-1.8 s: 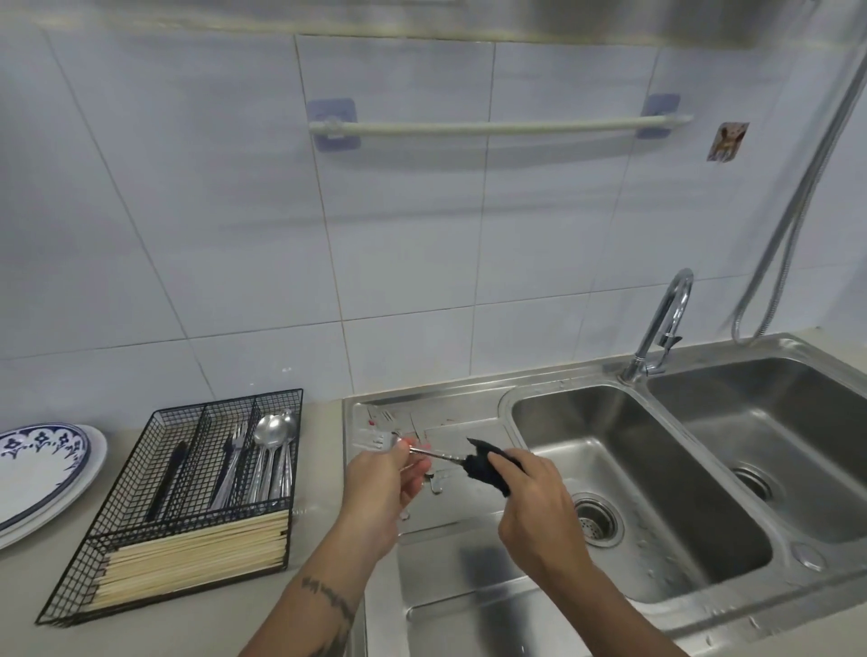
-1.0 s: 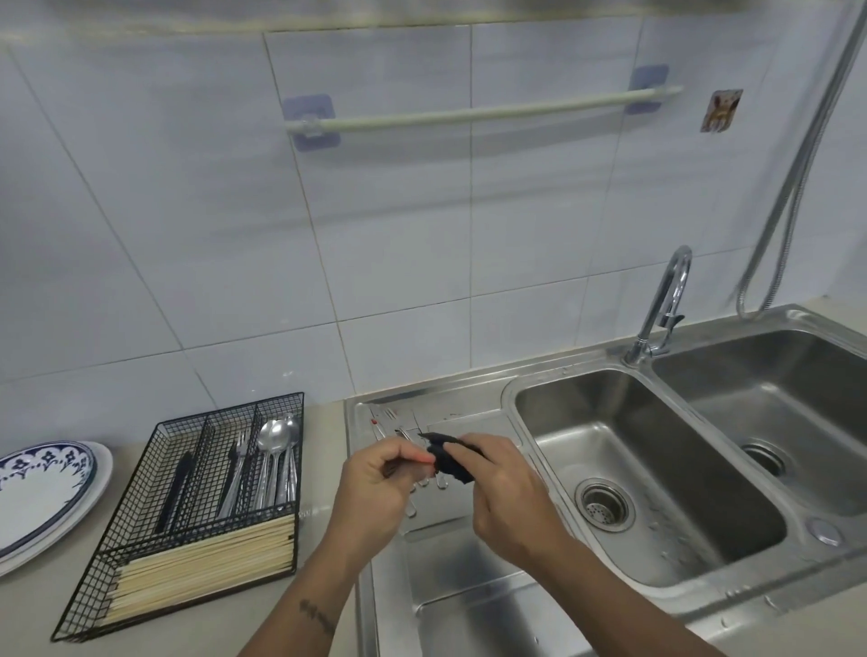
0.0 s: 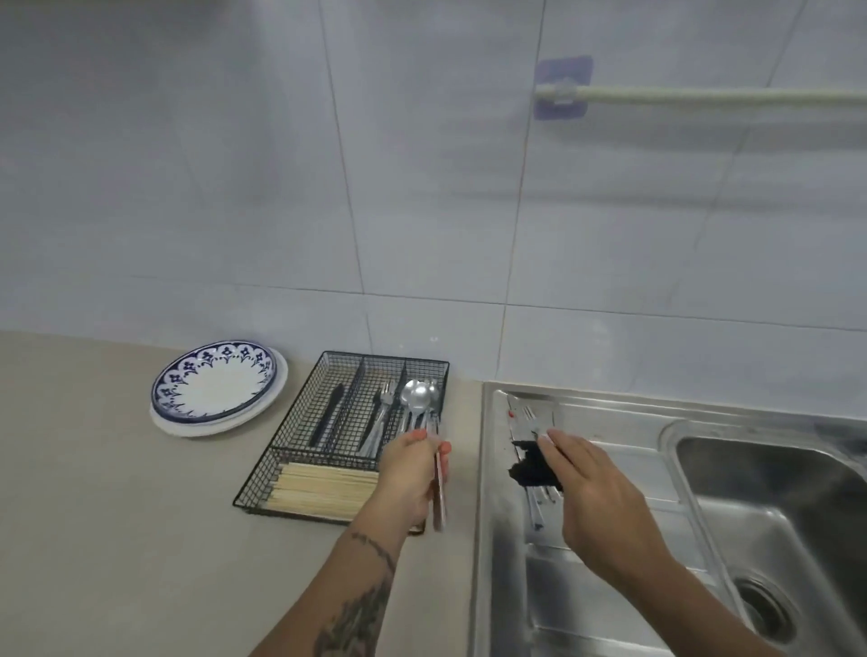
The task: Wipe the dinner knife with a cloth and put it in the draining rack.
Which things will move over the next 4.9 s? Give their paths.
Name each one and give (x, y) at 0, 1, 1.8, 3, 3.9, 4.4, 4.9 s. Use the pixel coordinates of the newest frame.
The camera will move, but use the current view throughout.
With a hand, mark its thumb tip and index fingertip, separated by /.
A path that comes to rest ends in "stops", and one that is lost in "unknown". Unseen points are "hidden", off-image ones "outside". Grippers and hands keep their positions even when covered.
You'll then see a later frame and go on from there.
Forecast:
black cloth: (532, 465) (607, 512) (612, 519) (628, 481) (660, 527) (698, 532) (701, 555)
steel fork: (438, 471) hidden (379, 417) stops
steel fork: (547, 457) (547, 457) (543, 456) (567, 493) (586, 516) (585, 523) (608, 542)
left hand: (439, 445)/(435, 434) (404, 400)/(413, 386) (555, 457)/(547, 439) (571, 497)/(581, 495) (598, 521)/(604, 519) (601, 530)/(610, 533) (632, 562)/(636, 570)
right hand: (579, 513)/(547, 446) (621, 567)/(610, 509) (616, 579)/(598, 516) (649, 529)/(629, 474) (692, 607)/(658, 524) (735, 608)/(701, 522) (732, 641)/(697, 546)

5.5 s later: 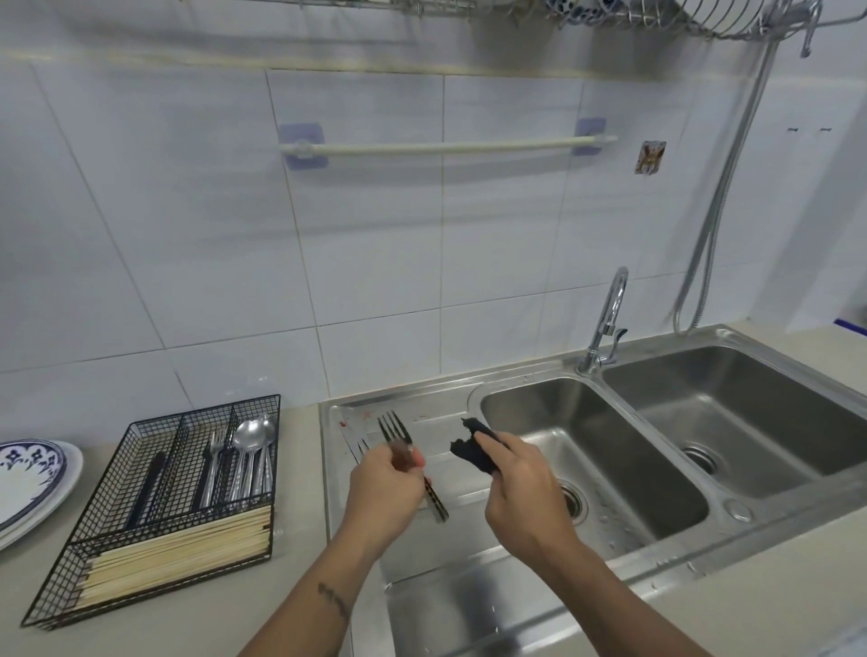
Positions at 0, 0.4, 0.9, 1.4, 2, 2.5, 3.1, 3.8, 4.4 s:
black cloth: (475, 446) (448, 436) (473, 431) (444, 452) (422, 458) (375, 449) (375, 458) (431, 468) (440, 469)
steel fork: (413, 466) (406, 440) (407, 433) (399, 452) (370, 462) (315, 465) (203, 458) (214, 465) (214, 465)
steel dinner knife: hidden hidden hidden hidden hidden (356, 462) (356, 462) (350, 446) (344, 458)
left hand: (412, 470)/(424, 466) (408, 441)/(414, 436) (410, 433)/(414, 433) (393, 445)/(408, 449) (357, 454)/(377, 463) (296, 448)/(313, 454) (191, 464)/(193, 450) (370, 460)/(355, 458) (334, 483)/(333, 460)
right hand: (503, 475)/(474, 430) (471, 469)/(451, 422) (503, 474)/(475, 425) (467, 495)/(444, 444) (445, 497)/(420, 452) (402, 485)/(377, 442) (396, 479)/(376, 448) (451, 487)/(431, 460) (458, 488)/(434, 463)

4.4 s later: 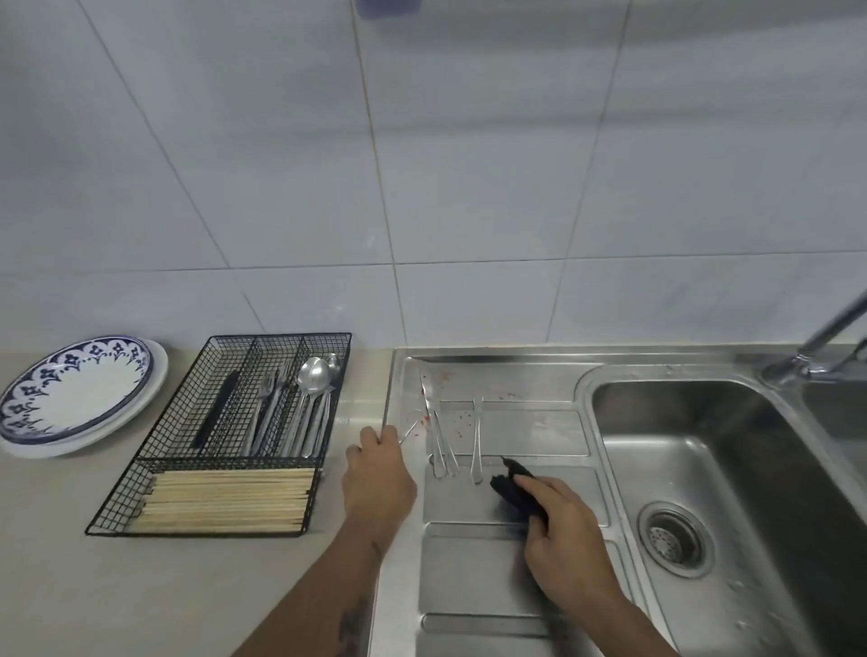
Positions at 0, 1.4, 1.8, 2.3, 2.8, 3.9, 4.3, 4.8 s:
black cloth: (518, 489) (525, 460) (446, 481) (405, 492) (470, 486) (459, 422) (455, 433) (477, 435)
steel dinner knife: (404, 436) (440, 515) (391, 533) (371, 520) (359, 512) (390, 441) (400, 434) (390, 442)
left hand: (388, 463)/(391, 433) (409, 527)/(418, 524) (368, 520)/(381, 521) (369, 515)/(373, 530) (363, 513)/(370, 501) (404, 430)/(414, 443) (399, 426)/(414, 439) (392, 434)/(409, 443)
right hand: (537, 521)/(512, 478) (558, 508)/(520, 443) (474, 541)/(443, 474) (443, 570)/(405, 489) (501, 531)/(475, 457) (480, 476)/(467, 407) (485, 493)/(462, 429) (491, 499)/(476, 430)

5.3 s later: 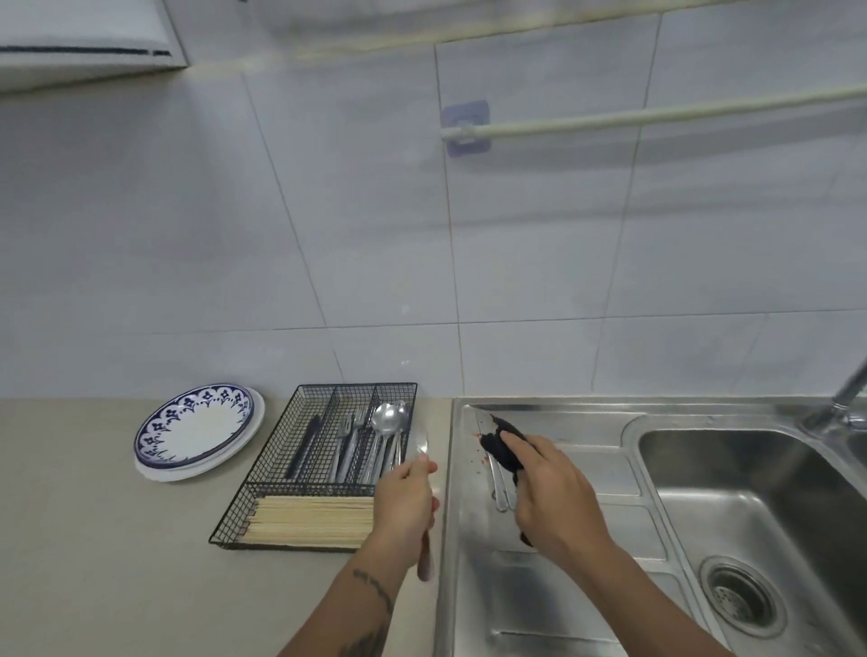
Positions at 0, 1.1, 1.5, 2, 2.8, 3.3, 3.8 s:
black cloth: (503, 446) (507, 469) (544, 472) (575, 483) (543, 491) (503, 473) (547, 466)
steel dinner knife: (423, 499) (311, 436) (311, 444) stops
steel dinner knife: (492, 469) (492, 469) (492, 469) (487, 455) (466, 481) (472, 501) (480, 491)
left hand: (420, 461)/(436, 468) (308, 446)/(315, 444) (472, 452)/(478, 447) (499, 482)/(485, 458) (452, 504)/(450, 489) (470, 505)/(477, 498) (469, 490)/(477, 484)
right hand: (521, 476)/(505, 427) (516, 484)/(503, 452) (555, 489)/(544, 456) (590, 503)/(572, 468) (561, 511)/(540, 478) (528, 520)/(504, 467) (569, 498)/(544, 445)

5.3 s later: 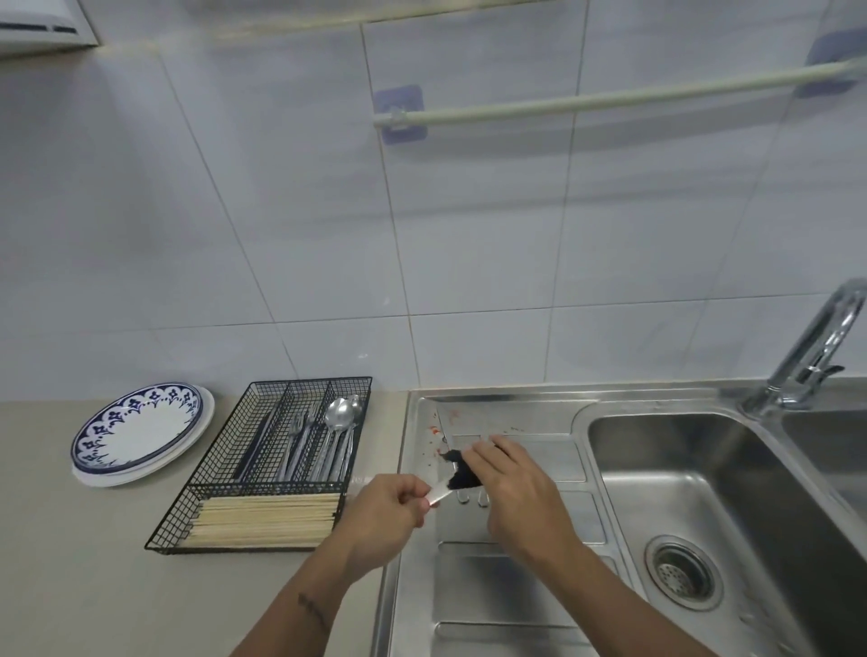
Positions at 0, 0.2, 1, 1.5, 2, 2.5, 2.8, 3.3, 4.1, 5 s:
black cloth: (461, 470) (485, 440) (428, 435) (456, 438) (427, 428) (455, 431) (426, 431) (383, 447) (450, 445) (517, 468)
steel dinner knife: (438, 497) (406, 501) (396, 444) (394, 446) (389, 442) (363, 445) (327, 480) (248, 442) (261, 429) (272, 439)
left hand: (425, 500)/(437, 507) (405, 504)/(422, 495) (390, 444)/(392, 434) (390, 440)/(391, 435) (387, 428)/(392, 433) (343, 431)/(349, 444) (328, 420)/(338, 440) (243, 411)/(249, 422) (260, 438)/(266, 421) (463, 483)/(441, 451)
right hand: (496, 513)/(465, 460) (514, 491)/(490, 432) (437, 499)/(425, 436) (479, 509)/(458, 443) (448, 509)/(430, 443) (486, 503)/(457, 445) (462, 494)/(431, 440) (416, 501)/(387, 451) (468, 479)/(451, 440) (536, 504)/(515, 462)

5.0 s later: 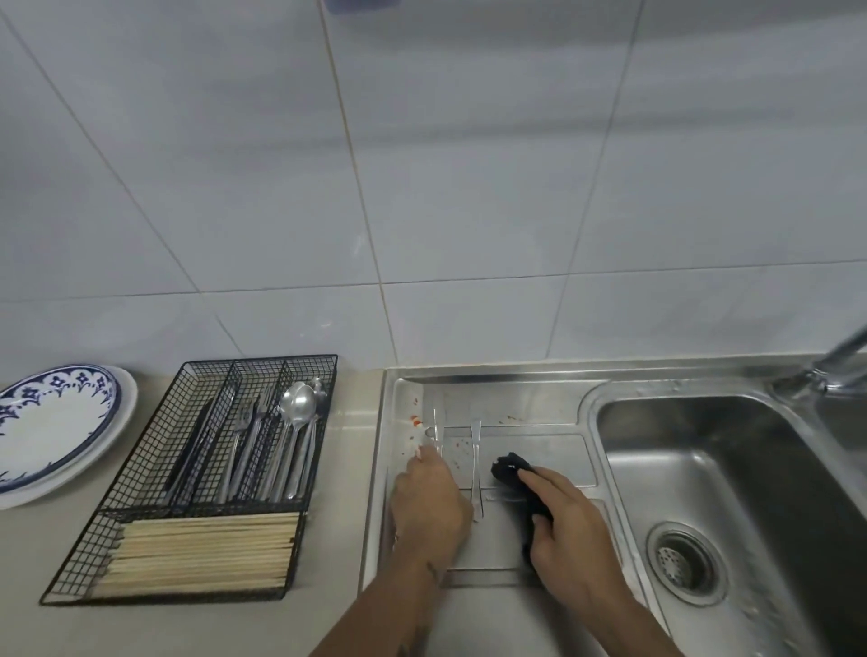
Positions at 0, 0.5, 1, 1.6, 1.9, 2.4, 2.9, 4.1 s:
black cloth: (518, 478) (516, 496) (489, 518) (511, 468) (496, 469) (498, 481) (498, 495) (461, 483)
steel dinner knife: (436, 450) (451, 475) (423, 517) (451, 488) (454, 486) (446, 508) (422, 486) (374, 471)
left hand: (451, 492)/(424, 450) (435, 508)/(419, 488) (405, 545)/(411, 529) (436, 503)/(443, 498) (427, 499)/(445, 496) (415, 559)/(434, 573) (428, 506)/(441, 509) (369, 480)/(374, 486)
right hand: (541, 524)/(516, 471) (538, 541)/(515, 486) (517, 567)/(490, 506) (543, 531)/(515, 473) (542, 540)/(509, 475) (531, 536)/(506, 473) (526, 540)/(498, 476) (496, 545)/(475, 475)

